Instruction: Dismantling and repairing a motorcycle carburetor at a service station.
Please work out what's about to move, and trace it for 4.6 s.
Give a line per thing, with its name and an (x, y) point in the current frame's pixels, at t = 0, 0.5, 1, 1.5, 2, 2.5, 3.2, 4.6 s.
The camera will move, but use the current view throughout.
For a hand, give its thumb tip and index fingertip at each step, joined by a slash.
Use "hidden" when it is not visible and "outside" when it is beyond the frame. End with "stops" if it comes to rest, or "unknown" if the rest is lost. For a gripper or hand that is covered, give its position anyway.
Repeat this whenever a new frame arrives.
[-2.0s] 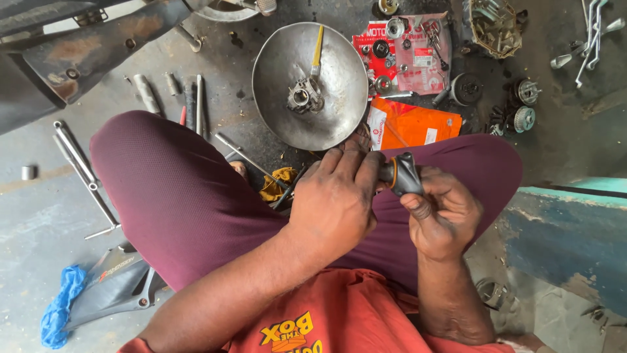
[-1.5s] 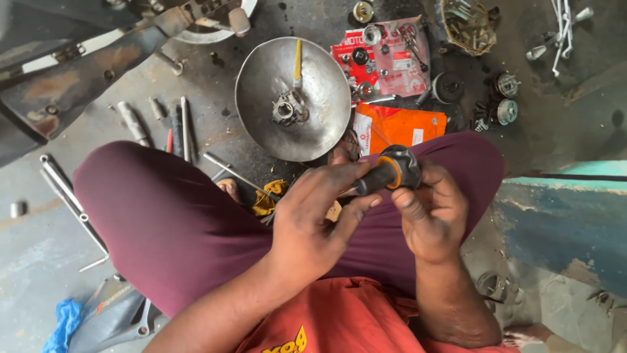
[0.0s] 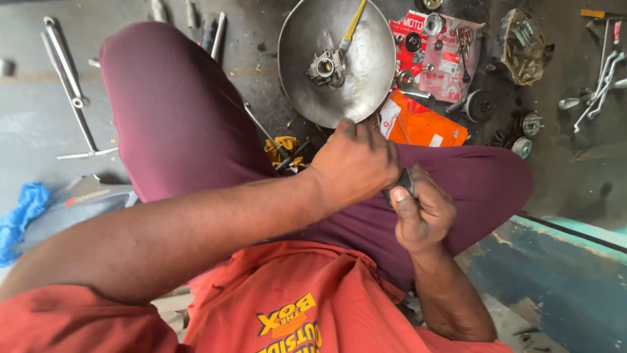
cylindrical carburetor slide with orange ring: hidden (397, 174) (394, 169) (390, 186) (396, 177) (403, 183) (404, 196) (401, 192)
black rubber diaphragm: (403, 183) (409, 183) (404, 175) (404, 185) (412, 174) (421, 179) (420, 189) (420, 183)
left hand: (379, 164)/(368, 151) (382, 157)/(372, 145) (373, 149)/(367, 143) (387, 152)/(372, 158) (389, 194)/(397, 155) (386, 197)/(397, 171) (379, 198)/(407, 188) (382, 199)/(405, 174)
right hand: (394, 186)/(399, 200) (410, 194)/(406, 196) (402, 181)/(402, 181) (421, 181)/(417, 178) (411, 184)/(412, 178) (415, 189)/(423, 190) (445, 188)/(436, 187) (433, 192)/(442, 190)

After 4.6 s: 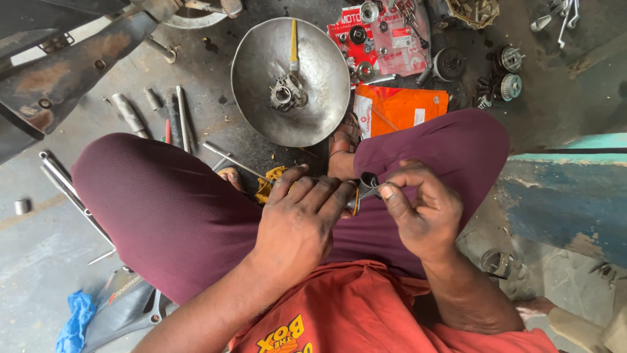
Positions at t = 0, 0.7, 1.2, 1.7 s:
cylindrical carburetor slide with orange ring: (351, 202) (309, 172) (371, 197) (370, 200)
black rubber diaphragm: (369, 185) (422, 165) (431, 211) (415, 197)
left hand: (336, 213)/(348, 184) (310, 187)/(301, 161) (370, 205)/(375, 181) (367, 211)/(374, 186)
right hand: (384, 190)/(391, 185) (450, 174)/(442, 162) (441, 198)/(443, 183) (428, 193)/(440, 175)

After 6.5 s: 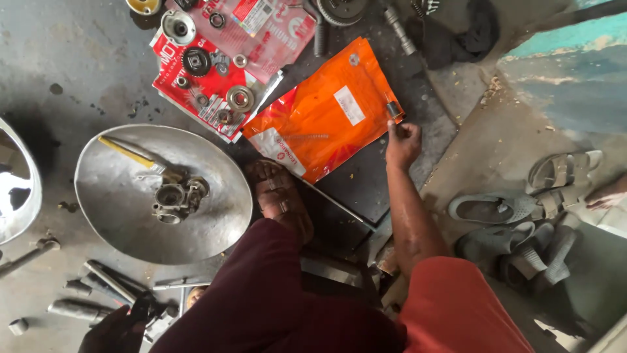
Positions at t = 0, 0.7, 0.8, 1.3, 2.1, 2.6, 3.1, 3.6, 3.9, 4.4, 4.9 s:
black rubber diaphragm: (147, 307) (211, 201) (227, 191) (240, 203) (389, 99) (357, 105) (357, 105) (357, 105) (357, 105) (357, 105) hidden
metal carburetor body: (178, 197) (178, 197) (178, 197) (178, 197) (178, 197) (178, 197) (178, 197) (175, 206) (132, 221) (90, 245) (58, 267)
air blow gun with long metal nozzle: (345, 209) (345, 209) (345, 209) (345, 209) (345, 209) (345, 209) (345, 209) (345, 209) (318, 195) (333, 198) hidden
left hand: (138, 345)/(129, 330) (204, 215)/(196, 199) (212, 204)/(207, 188) (233, 207)/(233, 188) (176, 244)/(189, 241) (184, 182)/(223, 154) (187, 212)/(129, 201) (152, 205)/(141, 206) (120, 238)/(123, 219) (43, 274)/(58, 245) outside
right hand: (390, 120)/(401, 127) (297, 149)/(302, 138) (295, 151)/(302, 133) (263, 188)/(255, 187) (405, 101)/(408, 106) (188, 217)/(163, 203) (262, 150)/(260, 141) (348, 201)/(352, 192) (362, 216)/(363, 201) (372, 213)/(373, 207) outside/(469, 290)

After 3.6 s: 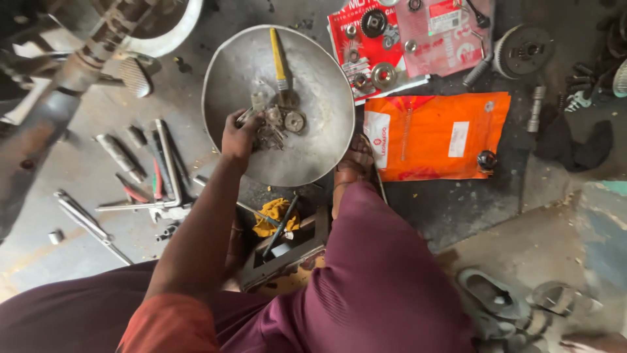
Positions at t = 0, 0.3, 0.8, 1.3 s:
metal carburetor body: (265, 126) (237, 116) (210, 116) (237, 131)
air blow gun with long metal nozzle: (381, 186) (385, 199) (402, 205) (602, 300)
left hand: (261, 115)/(247, 107) (236, 127)/(244, 111) (185, 118)/(208, 102) (169, 164)/(218, 139)
right hand: (401, 223)/(409, 217) (396, 241)/(406, 230) (414, 247)/(418, 242) outside

